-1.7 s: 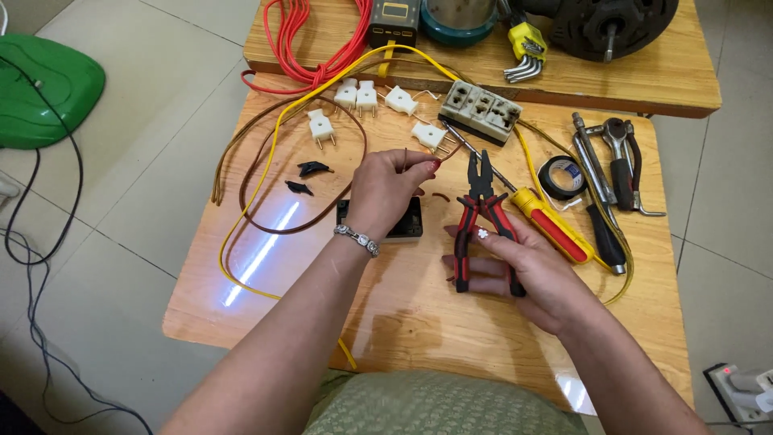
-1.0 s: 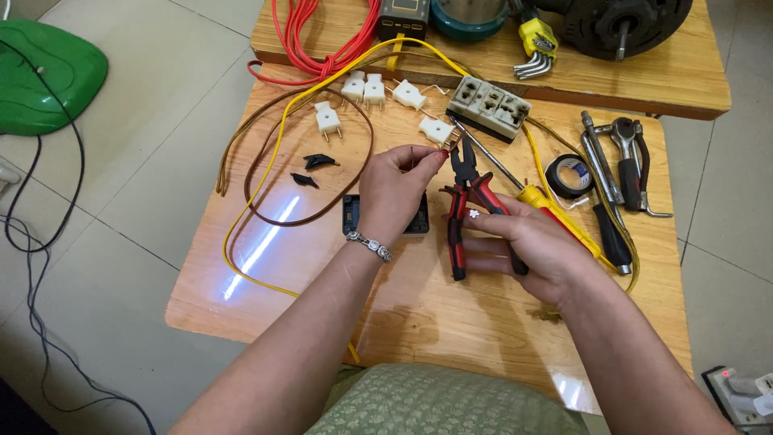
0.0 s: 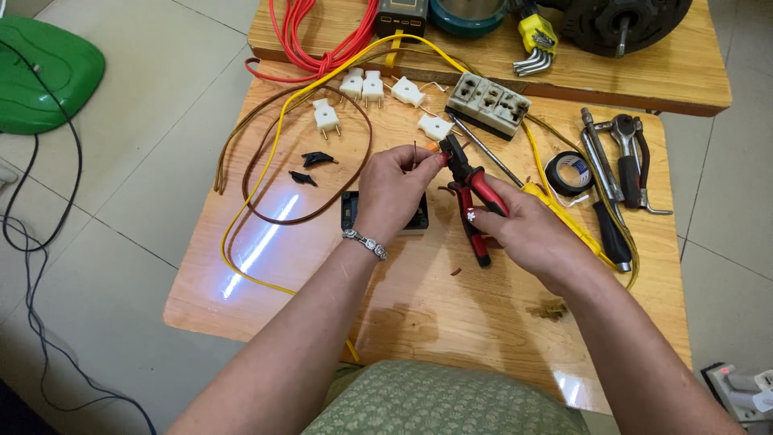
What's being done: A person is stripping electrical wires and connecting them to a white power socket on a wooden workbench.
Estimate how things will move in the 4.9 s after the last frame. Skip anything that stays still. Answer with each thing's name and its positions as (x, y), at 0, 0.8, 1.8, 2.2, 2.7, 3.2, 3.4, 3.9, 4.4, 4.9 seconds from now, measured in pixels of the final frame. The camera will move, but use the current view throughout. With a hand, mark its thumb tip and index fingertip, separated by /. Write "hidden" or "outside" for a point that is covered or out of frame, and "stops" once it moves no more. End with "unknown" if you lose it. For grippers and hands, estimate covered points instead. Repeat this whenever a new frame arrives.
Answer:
short brown wire with stripped end: (443, 153) (440, 158) (443, 165) (443, 169) (445, 173) (446, 167) (446, 170) stops
short brown wire piece: (414, 151) (408, 149) (416, 155) (419, 160) (422, 166) stops
left hand: (441, 161)/(442, 162) (435, 160)/(437, 164) (435, 170)/(439, 168) (436, 177)/(439, 171) (438, 182)/(439, 175) (438, 175)/(439, 174) (439, 178)/(442, 178) (438, 184)/(439, 179) (440, 182)/(442, 178) (444, 183)/(440, 169)
right hand: (472, 214)/(478, 172) (461, 224)/(456, 173) (470, 223)/(465, 221) (469, 220)/(467, 219) (471, 221)/(467, 215) (473, 221)/(470, 206) (473, 227)/(468, 210) (472, 228)/(466, 217) (470, 227)/(465, 213) (476, 225)/(472, 203)

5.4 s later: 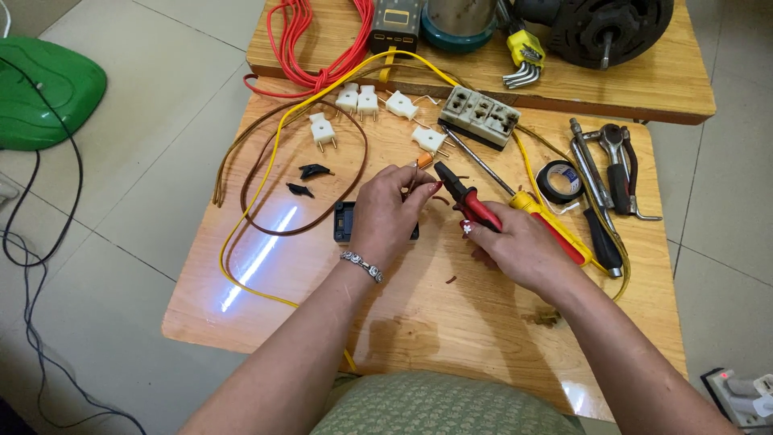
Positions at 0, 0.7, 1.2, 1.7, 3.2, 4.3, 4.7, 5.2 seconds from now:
red and black pliers: (469, 203) (464, 203) (492, 217) (462, 228) stops
short brown wire with stripped end: (440, 182) (426, 163) (425, 162) (430, 161) (402, 190) (436, 183) stops
short brown wire piece: (413, 178) (398, 163) (397, 162) (405, 168) hidden hidden hidden hidden
yellow and red screwdriver: (527, 205) (527, 205) (527, 205) (527, 205) (608, 209) (628, 218) (576, 192) (526, 197)
black electrical tape roll: (560, 181) (560, 181) (560, 181) (560, 181) (571, 156) (573, 152) (573, 152) (532, 164)
ratchet wrench: (617, 168) (617, 168) (617, 168) (617, 168) (625, 160) (635, 160) (618, 140) (581, 145)
black-handled socket driver: (599, 227) (599, 227) (599, 227) (599, 227) (645, 215) (652, 217) (612, 175) (561, 172)
metal socket extension bar: (588, 158) (588, 158) (588, 158) (588, 158) (598, 153) (603, 151) (594, 144) (557, 143)
white plug on olive cord: hidden hidden hidden hidden (656, 273) (656, 280) (646, 284) (568, 315)
left hand: (432, 187)/(432, 183) (417, 167)/(425, 173) (414, 163)/(423, 169) (421, 166)/(429, 172) (393, 201)/(395, 205) (430, 195)/(428, 191) stops
right hand: (462, 239)/(458, 220) (462, 237)/(465, 212) (488, 246)/(508, 205) (448, 154)/(448, 152) (500, 128)/(490, 136) (550, 161)/(539, 155) (617, 149)/(677, 131) (549, 170)/(605, 163)

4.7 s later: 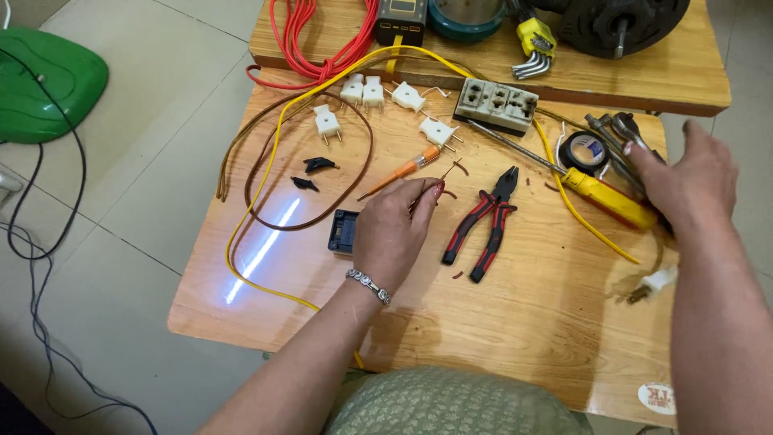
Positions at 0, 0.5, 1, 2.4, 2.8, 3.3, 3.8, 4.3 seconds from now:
short brown wire with stripped end: (443, 178) (444, 177) (436, 170) (423, 166) (434, 156) (436, 158) (442, 172) (441, 176)
yellow and red screwdriver: (586, 186) (535, 191) (522, 188) (565, 186) stops
black electrical tape roll: (583, 151) (543, 157) (541, 150) stops
ratchet wrench: (632, 133) (593, 138) (583, 135) (593, 152) stops
black-handled socket driver: (624, 169) (572, 166) (562, 167) (588, 209) stops
metal socket extension bar: (606, 137) (568, 136) (558, 135) (564, 132) stops
white plug on olive cord: (658, 282) (579, 312) (559, 294) stops
left hand: (437, 191)/(436, 187) (438, 189)/(436, 189) (433, 185)/(432, 174) (414, 175)/(418, 163) (426, 167)/(430, 154) (424, 164)/(429, 158) (431, 174)/(434, 167) (431, 177)/(434, 169)
right hand: (631, 142)/(693, 123) (559, 163)/(616, 156) (531, 164)/(587, 148) (439, 147)/(439, 139) (440, 134)/(443, 133) (453, 148)/(453, 125) (455, 166)/(465, 181) (457, 168)/(455, 175)

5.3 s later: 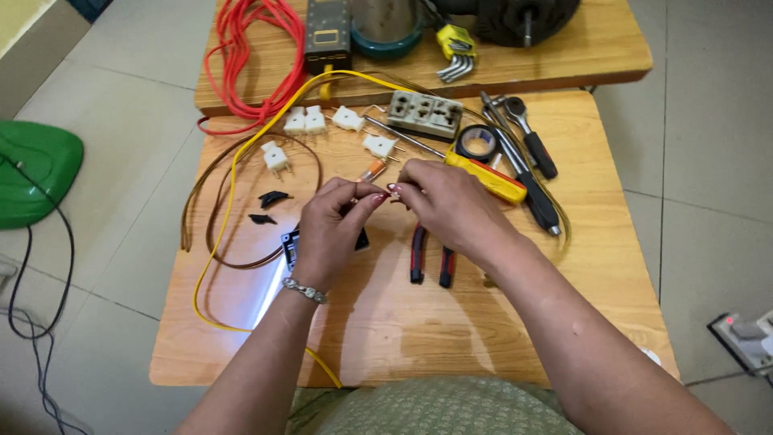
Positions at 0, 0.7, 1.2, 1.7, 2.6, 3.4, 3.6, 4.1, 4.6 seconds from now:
short brown wire with stripped end: (388, 195) (416, 200) (434, 209) (439, 203) (437, 201) (427, 201) (427, 199) (428, 200) (401, 222)
L-shaped metal wrench: hidden (660, 288) (660, 288) (660, 288) (660, 288) (605, 295) (606, 293) (611, 291) (606, 245)
left hand: (381, 197)/(383, 188) (412, 202)/(412, 195) (431, 205)/(431, 202) (430, 205)/(433, 204) (429, 206)/(433, 200) (421, 208)/(424, 204) (420, 210)/(423, 204) (421, 211)/(425, 207) (394, 228)/(396, 220)
right hand: (395, 186)/(407, 196) (430, 195)/(439, 204) (453, 204)/(458, 217) (579, 166)/(572, 164) (613, 284)/(637, 281) (615, 315)/(618, 307) (598, 314)/(606, 306) (596, 307)/(602, 314) (603, 266)/(607, 271)

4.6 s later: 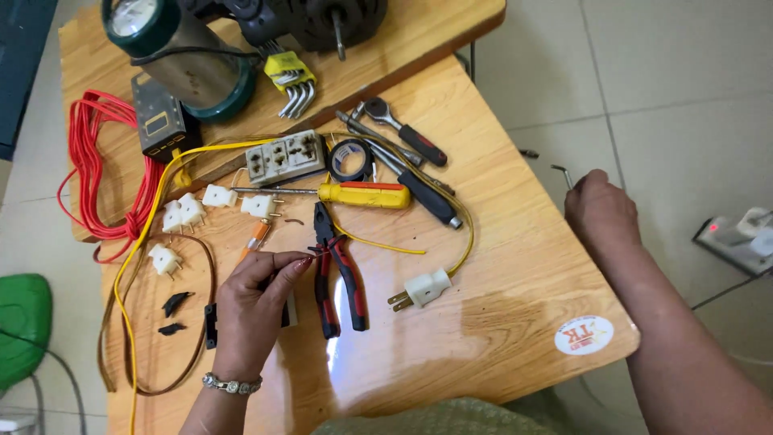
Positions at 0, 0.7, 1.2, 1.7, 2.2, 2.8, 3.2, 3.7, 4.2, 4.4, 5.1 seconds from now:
short brown wire with stripped end: (310, 256) (286, 273) (277, 259) (272, 241) (262, 239) (277, 236) (267, 237) (273, 237) (266, 237) (271, 237) (261, 253)
short brown wire piece: hidden hidden hidden hidden (256, 231) (260, 231) (256, 231) (255, 233) (251, 232) (253, 233) (272, 251)
L-shaped metal wrench: (566, 176) (432, 138) (309, 193) (300, 202) (310, 195) stops
left hand: (303, 268)/(305, 256) (283, 280)/(285, 272) (276, 265)/(280, 255) (274, 250)/(274, 239) (253, 249)/(262, 243) (257, 245)/(265, 239) (253, 246)/(261, 240) (250, 246)/(263, 244) (248, 246)/(261, 242) (251, 245)/(261, 242) (273, 258)/(260, 239)
right hand: (582, 194)/(591, 196) (460, 148)/(478, 140) (335, 200)/(356, 192) (318, 212)/(329, 199) (286, 246)/(283, 229) (288, 228)/(294, 247) (257, 232)/(307, 235) (282, 221)/(292, 239) (274, 232)/(287, 252) (284, 227)/(291, 251) (260, 241)/(261, 227)

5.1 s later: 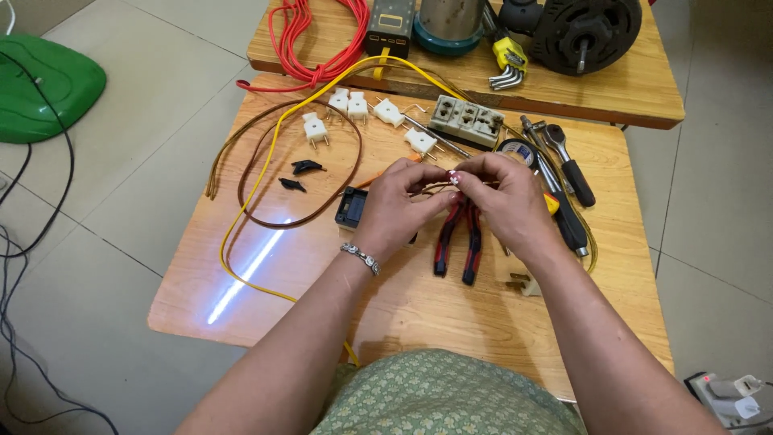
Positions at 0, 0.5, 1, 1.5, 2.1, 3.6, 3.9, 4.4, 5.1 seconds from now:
short brown wire with stripped end: (443, 185) (430, 188) (410, 167) (412, 169) (413, 169) (411, 167) (425, 175) stops
short brown wire piece: (430, 190) (451, 181) (431, 185) (439, 191) stops
left hand: (456, 194)/(447, 175) (427, 190)/(430, 182) (406, 176)/(408, 171) (408, 180)/(407, 176) (408, 180)/(407, 176) (406, 177)/(409, 173) (423, 184)/(425, 180) stops
right hand: (456, 176)/(458, 167) (440, 182)/(443, 168) (446, 174)/(459, 150) (452, 229)/(470, 195) (443, 227)/(460, 194) (445, 233)/(465, 198) (444, 233)/(465, 199) (445, 233)/(465, 203) (449, 230)/(467, 197)

